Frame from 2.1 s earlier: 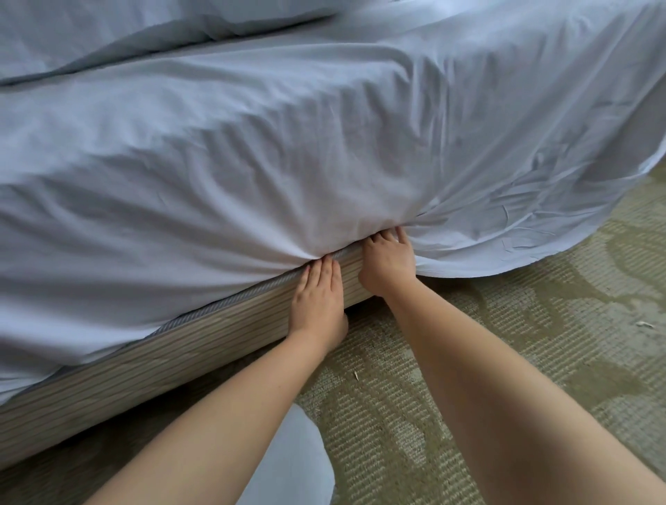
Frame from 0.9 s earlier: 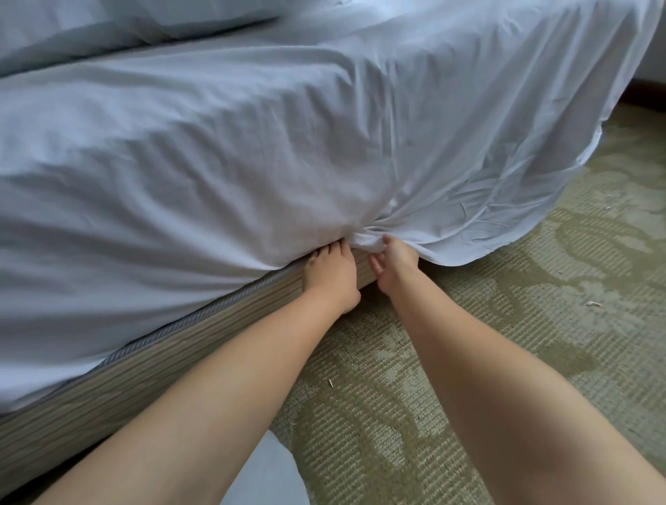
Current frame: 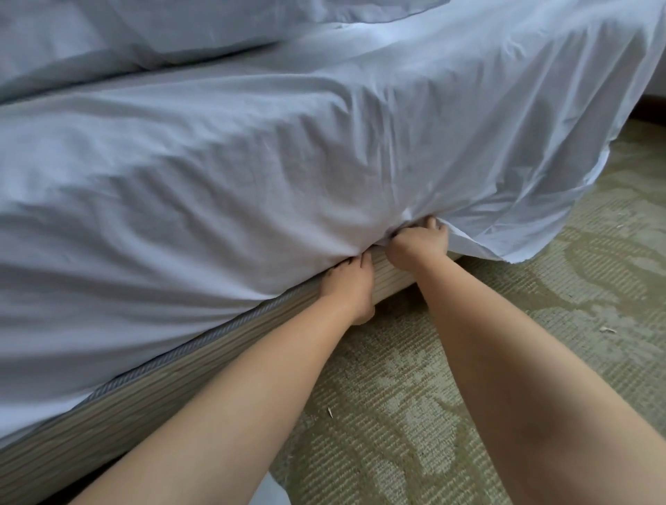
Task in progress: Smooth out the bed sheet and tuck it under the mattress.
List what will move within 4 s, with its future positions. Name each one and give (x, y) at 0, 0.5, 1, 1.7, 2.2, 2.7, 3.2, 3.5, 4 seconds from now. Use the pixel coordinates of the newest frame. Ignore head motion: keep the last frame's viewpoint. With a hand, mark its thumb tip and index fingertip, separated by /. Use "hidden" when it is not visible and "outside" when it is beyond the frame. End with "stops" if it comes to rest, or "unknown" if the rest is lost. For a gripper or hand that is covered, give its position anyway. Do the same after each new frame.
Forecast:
white bed sheet: (302, 161) (319, 151) (344, 138) (376, 126) (389, 122) (389, 123) (391, 120) (387, 121) (392, 123)
left hand: (364, 298)/(365, 245) (379, 287)/(383, 230) (401, 277)/(393, 224) (423, 265)/(413, 240) (433, 274)/(417, 262) (445, 249)/(442, 225) (444, 262)/(434, 247) (450, 260)/(436, 245) (450, 252)/(438, 237)
right hand: (391, 238)/(396, 224) (431, 271)/(419, 233) (442, 237)/(427, 204) (459, 229)/(425, 207) (465, 233)/(430, 204) (463, 232)/(449, 237) (463, 201)/(452, 198) (470, 228)/(455, 196) (462, 222)/(447, 193)

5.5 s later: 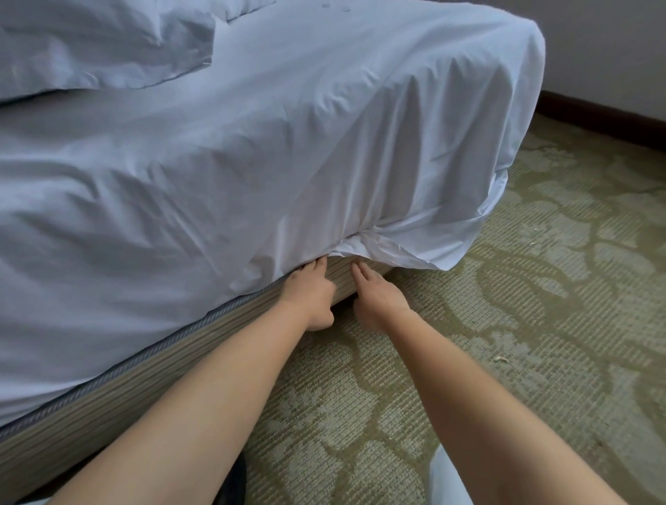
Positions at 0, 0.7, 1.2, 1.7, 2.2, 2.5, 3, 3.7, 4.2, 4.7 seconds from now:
white bed sheet: (250, 167) (261, 160) (254, 162) (265, 158) (263, 158) (264, 165) (287, 148) (294, 142) (305, 137) (311, 133)
left hand: (328, 305)/(332, 292) (357, 293)/(350, 273) (343, 298)/(349, 260) (355, 287)/(348, 274) (352, 279)/(346, 277) (358, 262)/(356, 256) (362, 259)/(364, 249) (391, 249)/(382, 234) (419, 259)/(404, 231) (415, 259)/(406, 234)
right hand: (360, 297)/(353, 260) (367, 258)/(359, 226) (374, 257)/(364, 222) (383, 255)/(364, 222) (386, 260)/(363, 223) (408, 247)/(381, 218) (418, 238)/(380, 216) (429, 248)/(394, 224) (438, 215)/(446, 212) (438, 200)/(437, 191)

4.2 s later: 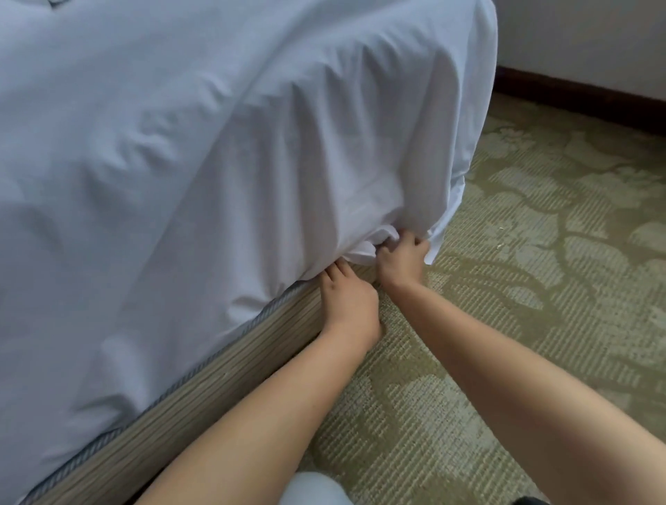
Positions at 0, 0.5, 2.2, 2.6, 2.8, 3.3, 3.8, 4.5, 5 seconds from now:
white bed sheet: (193, 167) (192, 164) (200, 174) (201, 176) (206, 169) (207, 175) (198, 171) (198, 183) (199, 181)
left hand: (368, 310)/(346, 272) (362, 313)/(349, 278) (343, 272)/(344, 275) (364, 258)/(356, 261) (367, 273)/(364, 233) (379, 283)/(368, 219) (376, 282)/(350, 227) (355, 279)/(350, 238) (347, 299)/(347, 245)
right hand: (386, 246)/(397, 238) (383, 230)/(380, 219) (418, 227)/(425, 230) (411, 222)/(413, 225) (414, 215)/(409, 206) (385, 228)/(383, 236) (379, 222)/(376, 220) (368, 233)/(355, 207) (383, 253)/(372, 229)

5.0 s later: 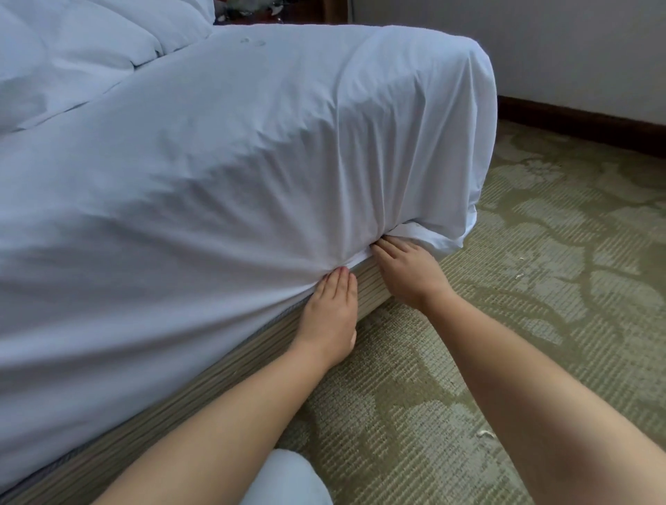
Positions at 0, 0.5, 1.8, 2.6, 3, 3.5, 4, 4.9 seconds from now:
white bed sheet: (229, 203) (235, 202) (240, 199) (260, 185) (266, 180) (282, 176) (280, 176) (273, 182)
left hand: (348, 313)/(351, 264) (356, 309)/(347, 249) (391, 278)/(390, 230) (412, 262)/(421, 216) (418, 261)/(419, 208) (436, 265)/(423, 202) (419, 259)/(422, 207) (413, 259)/(422, 208)
right hand: (387, 273)/(378, 251) (369, 265)/(359, 233) (424, 251)/(411, 218) (448, 245)/(432, 221) (442, 229)/(425, 199) (460, 229)/(461, 194) (453, 235)/(442, 195) (437, 217)/(422, 200)

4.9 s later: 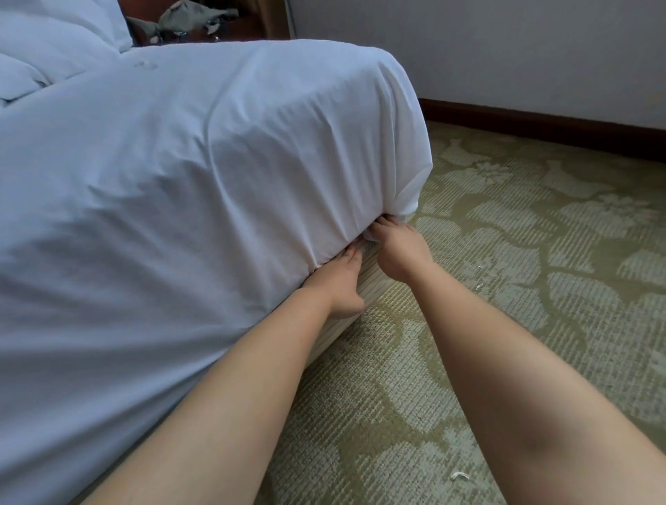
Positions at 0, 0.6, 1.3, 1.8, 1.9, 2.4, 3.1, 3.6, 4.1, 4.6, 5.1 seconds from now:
white bed sheet: (182, 224) (203, 215) (203, 210) (204, 207) (205, 204) (206, 211) (154, 222) (30, 201) (119, 123) (146, 64) (140, 55)
left hand: (354, 294)/(360, 235) (353, 288)/(361, 235) (356, 288)/(366, 234) (365, 299)/(361, 233) (366, 300)/(362, 233) (365, 297)/(363, 233) (329, 281)/(333, 275) (268, 177)/(238, 79) (297, 62)/(285, 45) (291, 62)/(291, 68) (281, 70)/(275, 71)
right hand: (378, 242)/(362, 224) (397, 272)/(384, 227) (394, 237)/(398, 214) (405, 208)/(397, 208) (400, 198)/(394, 204) (375, 237)/(364, 225) (386, 207)/(372, 191) (341, 81)/(332, 70) (349, 46)/(350, 61) (360, 68)/(368, 80) (352, 56)/(348, 58)

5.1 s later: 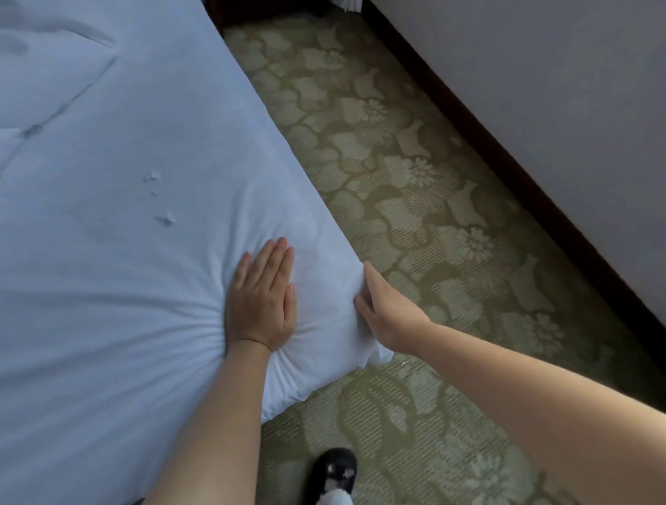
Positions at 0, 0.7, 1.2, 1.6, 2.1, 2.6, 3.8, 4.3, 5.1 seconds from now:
white bed sheet: (151, 245) (141, 251) (122, 243) (131, 235) (183, 222) (235, 193) (310, 196) (292, 211) (284, 222)
left hand: (288, 280)/(286, 249) (277, 275)/(246, 239) (253, 270)/(212, 247) (236, 275)/(197, 268) (292, 292)/(253, 297) (292, 291)/(249, 298) (366, 299)/(350, 369) (374, 338)/(367, 344) (387, 333)/(361, 336)
right hand: (355, 293)/(359, 257) (287, 235)/(270, 187) (282, 232)/(214, 205) (266, 238)/(223, 212) (273, 243)/(234, 221) (287, 242)/(251, 241) (341, 260)/(315, 264) (368, 305)/(361, 328) (357, 276)/(343, 285)

